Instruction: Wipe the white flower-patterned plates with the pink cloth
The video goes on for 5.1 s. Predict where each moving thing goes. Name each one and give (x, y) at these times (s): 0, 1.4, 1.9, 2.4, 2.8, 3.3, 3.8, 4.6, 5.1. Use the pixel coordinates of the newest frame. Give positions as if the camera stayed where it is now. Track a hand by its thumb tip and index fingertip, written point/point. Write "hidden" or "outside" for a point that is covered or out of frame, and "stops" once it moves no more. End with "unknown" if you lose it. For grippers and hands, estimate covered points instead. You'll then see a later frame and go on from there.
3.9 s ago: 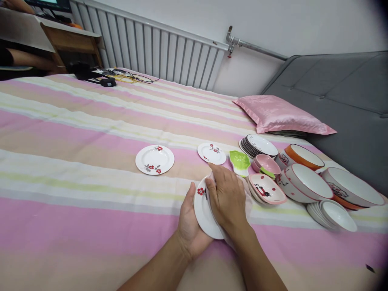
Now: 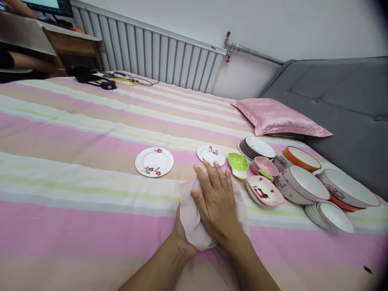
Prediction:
white plate with red flowers: hidden hidden hidden (211, 211) (213, 212) (203, 197) (188, 186) (205, 184) (207, 201)
pink cloth: (206, 210) (197, 205) (205, 209) (211, 214) (211, 213) (213, 210) (207, 217) (224, 209) (223, 216)
right hand: (195, 190)/(195, 167) (177, 212)/(172, 183) (184, 206)/(176, 179) (199, 188)/(199, 177) (212, 179)/(213, 176) (213, 181)/(216, 175) (203, 188)/(200, 180) (227, 175)/(226, 165) (219, 181)/(217, 168)

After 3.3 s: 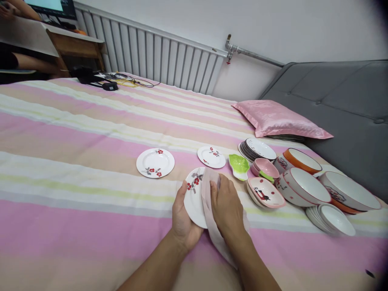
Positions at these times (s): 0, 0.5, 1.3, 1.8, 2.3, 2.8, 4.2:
white plate with red flowers: (204, 198) (189, 187) (206, 185) (208, 202) (209, 205) (210, 204) (204, 180)
pink cloth: (213, 212) (208, 218) (224, 211) (224, 217) (224, 223) (225, 220) (221, 216)
left hand: (188, 182)/(202, 174) (173, 184)/(181, 169) (197, 182)/(206, 176) (208, 206)/(208, 200) (208, 209)/(209, 203) (210, 208)/(210, 208) (210, 189)/(207, 172)
right hand: (214, 182)/(217, 176) (203, 189)/(201, 181) (228, 177)/(227, 167) (220, 183)/(218, 170) (215, 186)/(209, 174) (216, 185)/(218, 184) (225, 176)/(219, 171)

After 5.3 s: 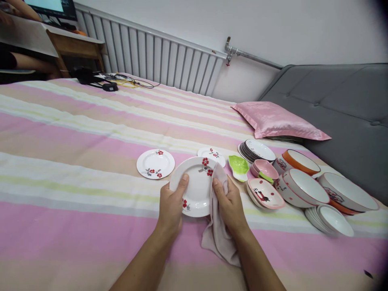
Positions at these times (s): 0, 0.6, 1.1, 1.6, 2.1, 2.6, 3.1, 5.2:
white plate with red flowers: (195, 187) (187, 179) (197, 191) (181, 184) (159, 173) (174, 179) (176, 180) (193, 196)
pink cloth: (218, 218) (210, 221) (224, 222) (217, 214) (203, 209) (223, 194) (222, 188) (194, 206)
left hand: (189, 175)/(191, 171) (176, 172)/(178, 168) (174, 172)/(191, 165) (161, 173)/(171, 164) (139, 167)/(147, 155) (154, 168)/(164, 159) (155, 169)/(165, 158) (182, 193)/(194, 178)
right hand: (215, 180)/(211, 173) (200, 187)/(194, 178) (218, 177)/(207, 178) (222, 177)/(211, 176) (212, 213)/(212, 212) (247, 176)/(244, 181) (197, 209)/(201, 177) (189, 208)/(184, 183)

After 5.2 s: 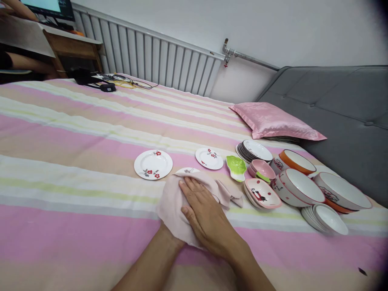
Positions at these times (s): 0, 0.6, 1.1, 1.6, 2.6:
white plate with red flowers: (190, 196) (208, 216) (191, 198) (196, 203) (208, 215)
pink cloth: (191, 206) (200, 202) (195, 202) (196, 205) (212, 212)
left hand: (179, 193)/(191, 179) (202, 197)/(217, 186) (176, 184)/(196, 176) (185, 196)/(199, 183) (198, 195)/(218, 191)
right hand: (185, 208)/(181, 183) (194, 198)/(199, 171) (186, 206)/(194, 173) (183, 211)/(185, 177) (202, 198)/(217, 164)

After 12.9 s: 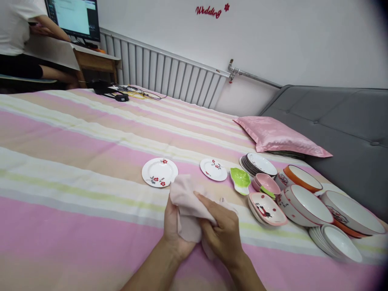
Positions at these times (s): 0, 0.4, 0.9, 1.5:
white plate with red flowers: hidden (214, 191) (205, 215) (198, 223)
pink cloth: (194, 210) (227, 202) (220, 217) (214, 220)
right hand: (205, 214)/(194, 194) (232, 187)/(224, 180) (217, 199)/(210, 188) (210, 202)/(206, 191)

